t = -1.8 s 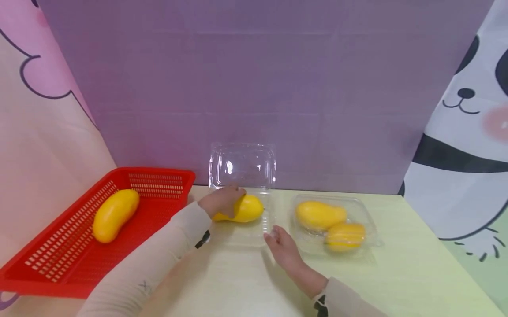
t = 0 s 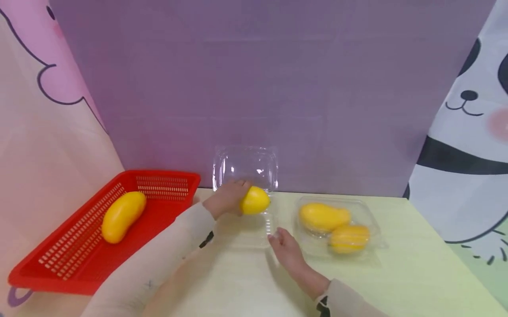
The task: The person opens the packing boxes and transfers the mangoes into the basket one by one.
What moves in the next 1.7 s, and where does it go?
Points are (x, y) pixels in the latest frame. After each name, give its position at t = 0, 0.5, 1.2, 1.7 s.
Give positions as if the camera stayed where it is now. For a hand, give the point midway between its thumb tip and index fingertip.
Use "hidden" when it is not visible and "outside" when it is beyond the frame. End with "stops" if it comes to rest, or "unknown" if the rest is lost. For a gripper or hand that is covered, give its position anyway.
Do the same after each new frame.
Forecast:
long yellow mango: (245, 202) (237, 194) (222, 187) (209, 183)
left hand: (249, 199) (242, 195) (228, 186) (217, 182)

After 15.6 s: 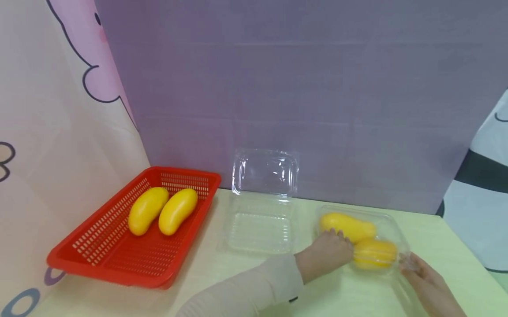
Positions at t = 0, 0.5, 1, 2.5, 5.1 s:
left hand: (344, 252) (344, 259) (341, 259) (340, 258) (369, 262)

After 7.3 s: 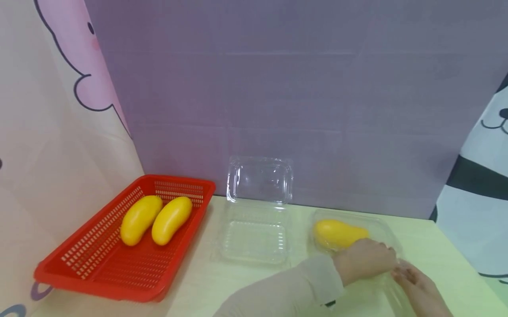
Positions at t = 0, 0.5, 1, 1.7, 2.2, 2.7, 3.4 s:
clear plastic clamshell box: (355, 246) (355, 245) (356, 242) (356, 240) (356, 237) (355, 231) (353, 228)
left hand: (391, 267) (363, 257) (347, 242) (342, 215) (339, 202) (331, 192) (326, 184)

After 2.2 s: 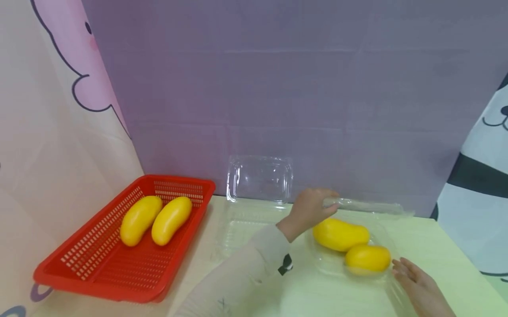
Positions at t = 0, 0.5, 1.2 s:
left hand: (339, 202) (331, 191) (326, 183)

